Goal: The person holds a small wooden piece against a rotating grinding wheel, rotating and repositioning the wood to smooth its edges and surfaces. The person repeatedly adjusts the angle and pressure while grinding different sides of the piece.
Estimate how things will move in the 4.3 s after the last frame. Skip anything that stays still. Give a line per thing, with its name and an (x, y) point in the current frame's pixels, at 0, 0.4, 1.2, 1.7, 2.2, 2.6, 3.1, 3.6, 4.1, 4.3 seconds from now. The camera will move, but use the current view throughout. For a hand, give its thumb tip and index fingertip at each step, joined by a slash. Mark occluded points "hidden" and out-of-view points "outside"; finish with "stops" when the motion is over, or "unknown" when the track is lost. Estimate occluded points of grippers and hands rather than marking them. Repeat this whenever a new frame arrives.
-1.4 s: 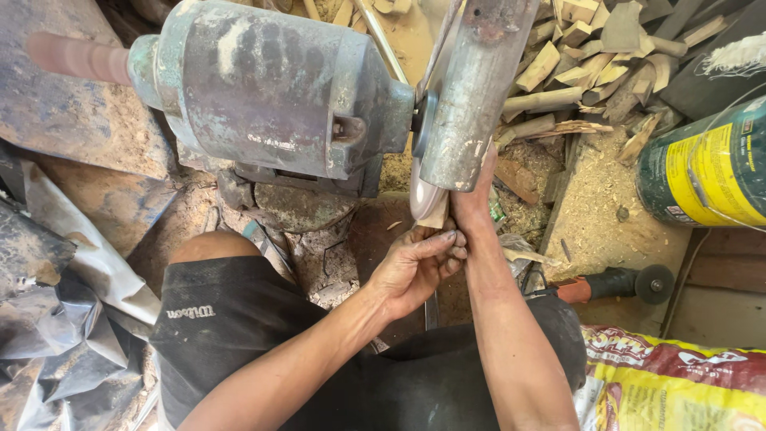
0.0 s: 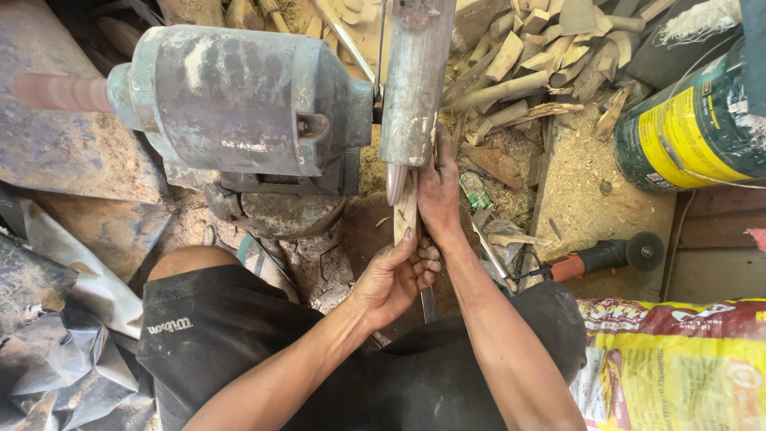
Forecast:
curved pale wooden handle piece: (406, 210) (406, 218) (434, 249) (433, 252) (416, 235) (409, 233) (410, 225) (407, 234) (408, 221) (410, 215)
left hand: (407, 234)/(424, 244) (410, 246)/(427, 259) (403, 281)/(402, 244) (426, 292)/(412, 250) (416, 277)/(414, 251) (410, 274)/(419, 250) (407, 257)/(418, 237) (412, 276)/(412, 246) (415, 264)/(411, 231) (415, 254)/(414, 224)
right hand: (422, 151)/(440, 122) (417, 165)/(437, 133) (482, 220)/(478, 207) (433, 236)/(443, 188) (423, 221)/(419, 183) (414, 217)/(410, 177) (414, 200)/(410, 167) (413, 217)/(409, 174) (413, 192)/(410, 158) (415, 180)/(412, 150)

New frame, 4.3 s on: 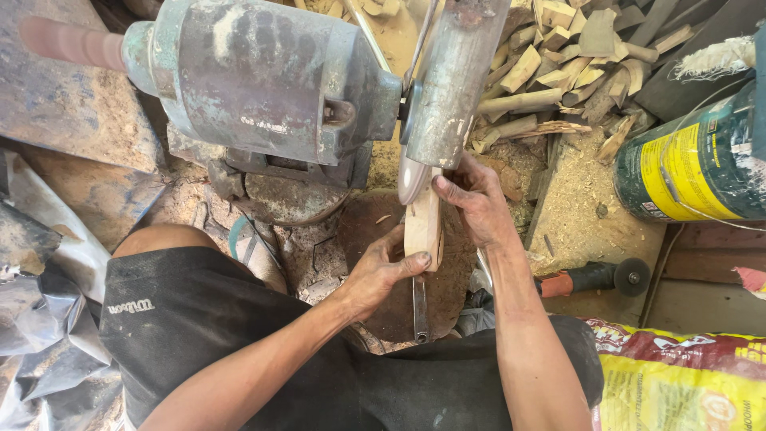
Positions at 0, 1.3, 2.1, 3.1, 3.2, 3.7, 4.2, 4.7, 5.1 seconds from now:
curved pale wooden handle piece: (423, 219) (418, 219) (421, 208) (434, 235) (430, 237) (422, 219) (425, 205) stops
left hand: (427, 258)/(422, 228) (422, 257)/(422, 230) (421, 231)/(417, 203) (435, 301)/(420, 254) (436, 306)/(426, 257) (435, 268)/(427, 231) (433, 230)/(431, 208) (431, 229)/(431, 208) (431, 247)/(430, 221)
right hand: (434, 184)/(432, 154) (429, 184)/(428, 151) (434, 162)/(436, 131) (457, 204)/(454, 175) (446, 203)/(441, 176) (436, 163)/(424, 146) (433, 149)/(430, 144) (431, 147)/(423, 140) (427, 151)/(420, 139)

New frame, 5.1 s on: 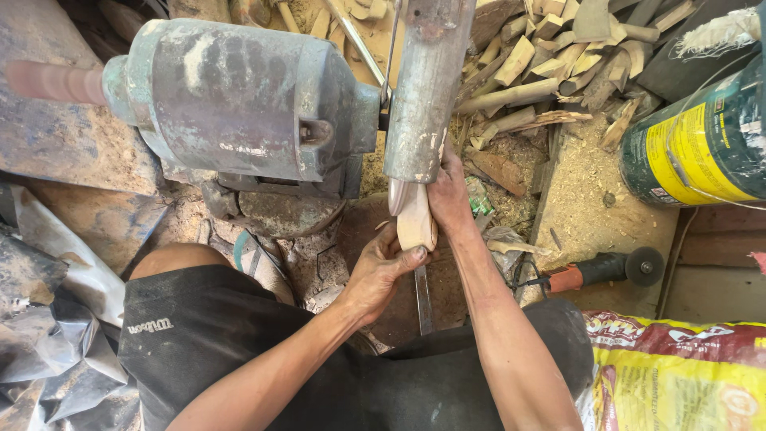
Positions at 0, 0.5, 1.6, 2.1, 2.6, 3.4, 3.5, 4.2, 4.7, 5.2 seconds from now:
curved pale wooden handle piece: (415, 214) (417, 215) (420, 214) (419, 212) (421, 211) (436, 216) (433, 218) (422, 214) (425, 211) (447, 224)
left hand: (423, 253)/(424, 224) (424, 251)/(423, 223) (424, 237)/(425, 214) (426, 245)/(424, 218) (423, 232)/(425, 212) (441, 256)/(433, 228) (437, 253)/(437, 231) (429, 235)/(429, 226) (427, 227)/(428, 220) (411, 254)/(389, 220)
right hand: (416, 154)/(409, 141) (421, 160)/(416, 152) (421, 141)/(413, 137) (426, 152)/(419, 152) (430, 135)/(418, 134) (447, 173)/(429, 172) (446, 171)/(427, 172) (431, 155)/(420, 158) (441, 152)/(427, 150) (454, 189)/(435, 195)

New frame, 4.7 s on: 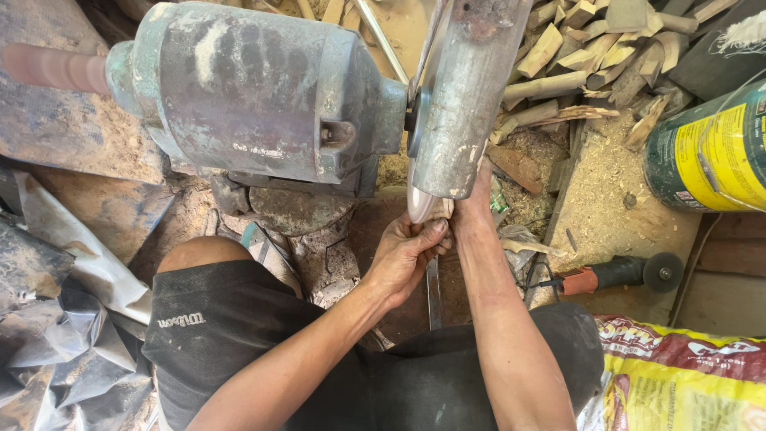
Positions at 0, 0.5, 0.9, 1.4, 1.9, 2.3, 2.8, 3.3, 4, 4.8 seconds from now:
curved pale wooden handle piece: (440, 208) (461, 221) (464, 256) (443, 215) (440, 206) (438, 209) (441, 218) (442, 223) (447, 218) (441, 228)
left hand: (443, 226)/(444, 218) (424, 252)/(402, 215) (429, 266)/(434, 229) (443, 246)/(432, 213) (448, 237)/(430, 208) (447, 238)/(433, 207) (452, 240)/(449, 218) (454, 246)/(453, 228) (449, 246)/(427, 213) (451, 255)/(444, 230)
right hand: (459, 146)/(445, 144) (470, 185)/(450, 190) (466, 211)/(441, 241) (476, 224)/(458, 197) (463, 214)/(453, 183) (457, 208)/(449, 181) (456, 200)/(449, 177) (455, 195)/(447, 177) (483, 217)/(468, 191) (459, 210)/(453, 186)

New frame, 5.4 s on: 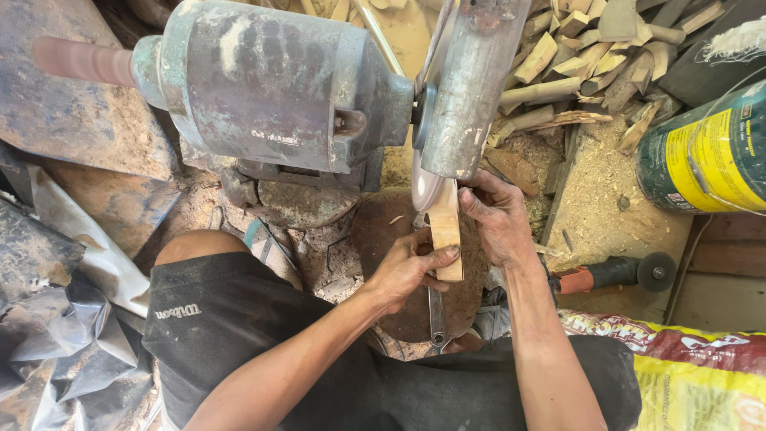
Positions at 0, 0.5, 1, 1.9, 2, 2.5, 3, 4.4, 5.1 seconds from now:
left hand: (455, 250)/(452, 235) (452, 250)/(451, 245) (450, 254)/(444, 250) (446, 251)/(439, 238) (445, 249)/(438, 239) (445, 257)/(442, 245) (440, 275)/(416, 237) (453, 257)/(437, 219) (450, 253)/(442, 221)
right hand: (462, 193)/(454, 173) (463, 195)/(459, 173) (463, 200)/(462, 178) (458, 207)/(456, 175) (458, 204)/(456, 175) (467, 208)/(468, 186) (499, 239)/(483, 203) (459, 217)/(455, 185) (457, 205)/(457, 182)

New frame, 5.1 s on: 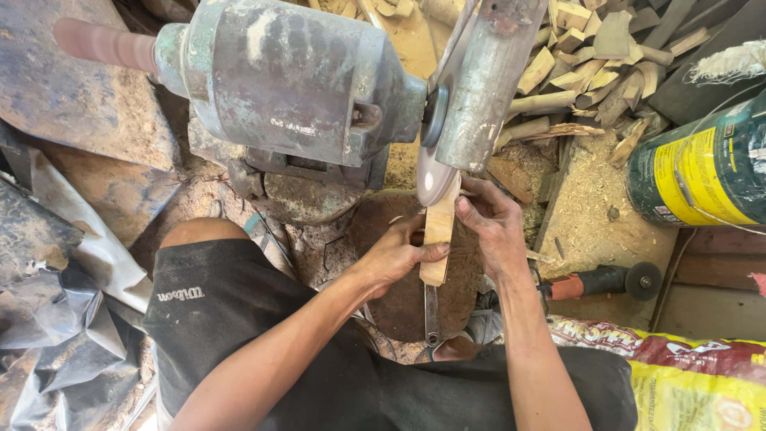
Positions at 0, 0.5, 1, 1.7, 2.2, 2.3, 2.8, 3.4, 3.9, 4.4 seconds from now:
curved pale wooden handle piece: (438, 229) (458, 225) (475, 209) (476, 217) (471, 218) (467, 224) (421, 254) (430, 266) (460, 244) (470, 228)
left hand: (448, 250)/(440, 221) (465, 270)/(453, 243) (501, 238)/(503, 240) (484, 228)/(487, 223) (447, 257)/(436, 229) (431, 247)/(424, 224) (399, 235)/(413, 226) (422, 249)/(431, 246) (416, 242)/(431, 246) (440, 261)/(456, 241)
right hand: (456, 202)/(456, 182) (485, 224)/(471, 196) (469, 190)/(460, 169) (465, 175)/(458, 162) (508, 198)/(505, 176) (508, 216)/(508, 180) (460, 271)/(452, 263) (448, 259)/(454, 237) (475, 239)/(472, 212) (486, 232)/(489, 198)

